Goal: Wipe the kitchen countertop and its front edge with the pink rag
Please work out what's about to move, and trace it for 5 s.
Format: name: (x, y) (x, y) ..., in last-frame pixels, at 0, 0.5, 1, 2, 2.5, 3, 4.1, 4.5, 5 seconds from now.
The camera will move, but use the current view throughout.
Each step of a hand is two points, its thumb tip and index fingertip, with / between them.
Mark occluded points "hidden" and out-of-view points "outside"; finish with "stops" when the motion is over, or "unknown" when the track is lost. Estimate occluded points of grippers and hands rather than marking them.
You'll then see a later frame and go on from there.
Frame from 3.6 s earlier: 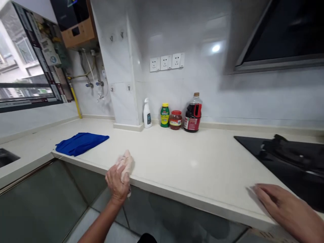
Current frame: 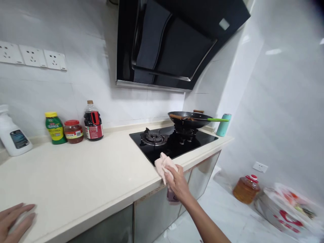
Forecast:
pink rag: (167, 171) (184, 146) (174, 153) (136, 155) (123, 143) (61, 188) (153, 169) (174, 158) (142, 173)
right hand: (169, 173)/(166, 167) (177, 153)/(173, 147) (170, 149)/(172, 144) (132, 154)/(133, 147) (118, 145)/(120, 138) (66, 190)/(53, 182) (158, 167)/(152, 159) (172, 158)/(170, 153) (144, 179)/(140, 169)

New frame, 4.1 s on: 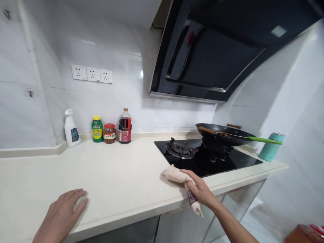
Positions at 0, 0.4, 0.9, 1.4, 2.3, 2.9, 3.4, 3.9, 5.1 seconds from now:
pink rag: (183, 182) (205, 174) (171, 184) (177, 187) (168, 177) (113, 198) (168, 185) (108, 193) (133, 160)
left hand: (85, 200)/(85, 195) (85, 199)/(85, 194) (84, 199)/(86, 194) (83, 201)/(86, 195) (82, 204)/(86, 198) (82, 205)/(85, 199) (82, 203)/(85, 197) (83, 200)/(85, 194) (142, 159)/(138, 154)
right hand: (189, 181)/(182, 171) (203, 174)/(200, 168) (174, 190)/(168, 178) (179, 192)/(178, 181) (168, 176)/(167, 171) (113, 203)/(108, 190) (168, 187)/(165, 177) (100, 194)/(105, 181) unknown

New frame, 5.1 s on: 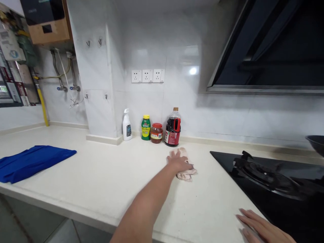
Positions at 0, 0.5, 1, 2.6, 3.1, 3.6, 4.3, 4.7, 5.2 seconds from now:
pink rag: (182, 165) (124, 152) (124, 159) (80, 183) (104, 201) (149, 214) (65, 199) (100, 208) (169, 233)
left hand: (195, 168)/(188, 160) (132, 151)/(130, 148) (130, 163)/(130, 159) (86, 184)/(86, 175) (103, 211)/(107, 199) outside/(151, 220) (51, 225)/(65, 196) (93, 233)/(104, 198) outside/(176, 230)

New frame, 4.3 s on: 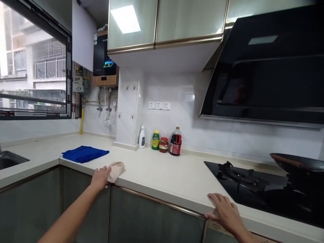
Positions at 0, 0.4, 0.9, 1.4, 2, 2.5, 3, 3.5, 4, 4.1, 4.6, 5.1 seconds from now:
pink rag: (115, 171) (134, 179) (174, 192) (112, 174) (159, 187) (178, 193) (166, 191) (217, 204) (191, 199) (174, 193) (223, 206) (287, 222)
left hand: (110, 183)/(114, 170) (131, 190)/(136, 174) (173, 201)/(177, 191) (109, 187)/(116, 169) (156, 198)/(161, 184) (178, 205)/(181, 187) (154, 178)/(155, 176) (155, 181)/(156, 177) (157, 181)/(157, 177) (155, 181)/(157, 178) (152, 180)/(156, 179) (156, 180)/(157, 176)
right hand: (212, 213)/(209, 198) (211, 213)/(211, 199) (212, 212)/(212, 199) (211, 212)/(211, 199) (211, 212)/(210, 197) (177, 206)/(182, 183) (158, 204)/(158, 180) (217, 219)/(213, 198) (185, 212)/(185, 190) (168, 208)/(168, 185) (227, 225)/(219, 197) (297, 239)/(286, 214)

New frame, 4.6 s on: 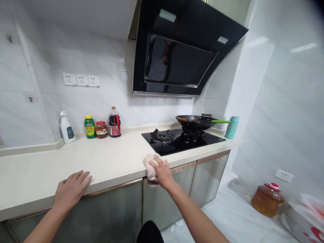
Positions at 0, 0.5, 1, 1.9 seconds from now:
pink rag: (152, 167) (180, 158) (105, 179) (148, 167)
left hand: (82, 182)/(90, 177) (88, 179)/(90, 174) (88, 181)/(89, 175) (90, 180)/(90, 175)
right hand: (155, 179)/(149, 163) (183, 165)/(180, 154) (109, 190)/(102, 177) (151, 177)/(146, 164)

